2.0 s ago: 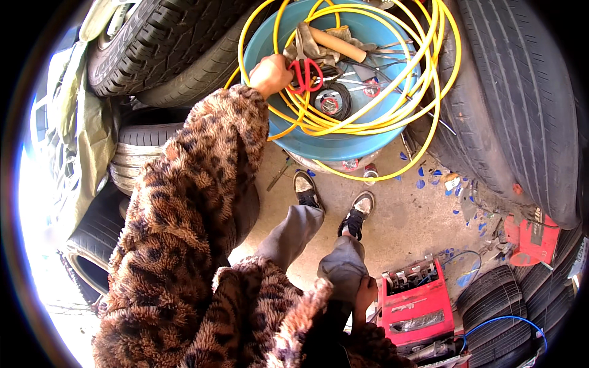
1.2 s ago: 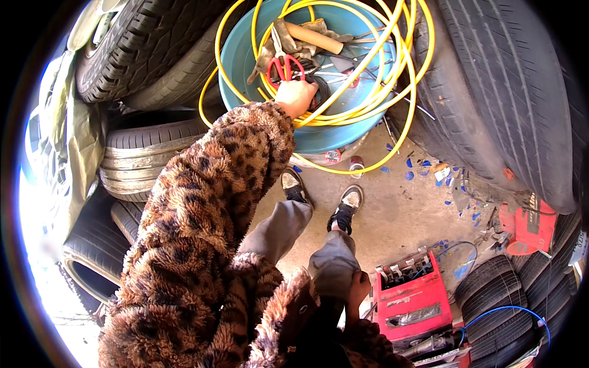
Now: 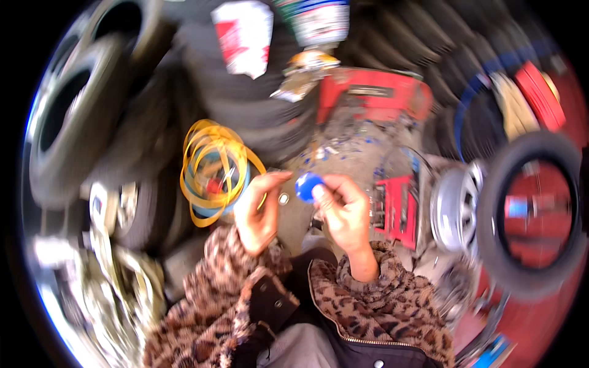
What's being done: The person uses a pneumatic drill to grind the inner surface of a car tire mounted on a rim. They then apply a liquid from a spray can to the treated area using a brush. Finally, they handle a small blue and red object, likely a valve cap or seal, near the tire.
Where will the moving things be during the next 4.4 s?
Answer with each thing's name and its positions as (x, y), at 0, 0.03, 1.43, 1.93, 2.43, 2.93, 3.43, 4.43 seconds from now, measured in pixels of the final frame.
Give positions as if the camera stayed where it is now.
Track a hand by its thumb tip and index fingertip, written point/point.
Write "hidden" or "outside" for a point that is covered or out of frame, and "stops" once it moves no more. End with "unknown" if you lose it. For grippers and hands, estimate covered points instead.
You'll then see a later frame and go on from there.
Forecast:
round red tire patch with blue backing: (309, 187) (314, 192) (486, 190) (491, 193) (491, 198) (490, 200) (492, 202) (492, 208)
left hand: (281, 193)/(281, 179) (285, 195)/(285, 178) (486, 186)/(485, 189) (493, 191)/(491, 193) (493, 197)/(491, 197) (496, 194)/(493, 198) (499, 194)/(496, 199) (493, 201)/(493, 203)
right hand: (312, 190)/(311, 184) (321, 196)/(321, 191) (483, 203)/(481, 202) (490, 198)/(491, 198) (488, 202)/(491, 204) (486, 209)/(489, 207) (488, 212)/(488, 211) (494, 212)/(492, 209)

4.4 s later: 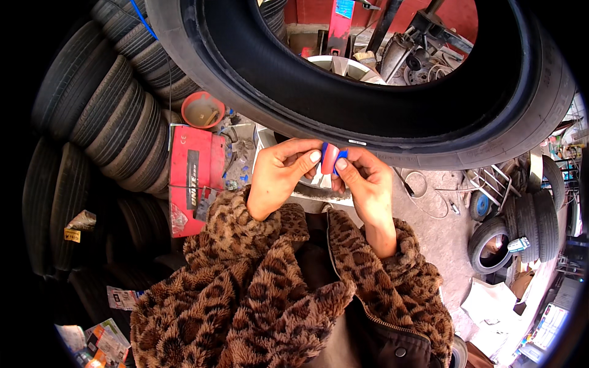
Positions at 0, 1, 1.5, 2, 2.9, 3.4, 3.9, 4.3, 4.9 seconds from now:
round red tire patch with blue backing: (329, 159) (332, 160) (335, 160) (336, 160) (338, 157) (354, 152) (349, 154) (352, 155) (358, 149)
left hand: (318, 156)/(323, 145) (324, 159)/(329, 153) (329, 162)/(331, 154) (331, 160)/(332, 155) (325, 160)/(324, 153) (340, 158)/(338, 146) (339, 155)/(338, 150) (340, 159)/(336, 153) (327, 140)/(332, 137)
right hand: (338, 162)/(333, 157) (337, 157)/(333, 156) (340, 157)/(337, 155) (341, 157)/(338, 155) (353, 155)/(348, 153) (363, 158)/(363, 154) (356, 161)/(358, 155) (360, 161)/(360, 156) (373, 155)/(368, 151)

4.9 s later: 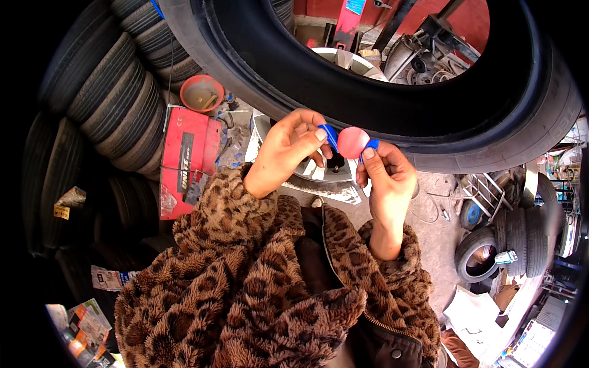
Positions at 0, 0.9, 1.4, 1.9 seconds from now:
round red tire patch with blue backing: (353, 143) (328, 142) (304, 153) (295, 126)
blue backing film piece: (329, 135) (260, 201) (244, 216) hidden
left hand: (322, 130)/(328, 128) (217, 204)/(211, 201) (240, 219)/(238, 221) (227, 196)/(226, 199)
right hand: (368, 150)/(363, 146) (342, 153)/(340, 152) (315, 159)/(313, 156) (306, 133)/(310, 130)

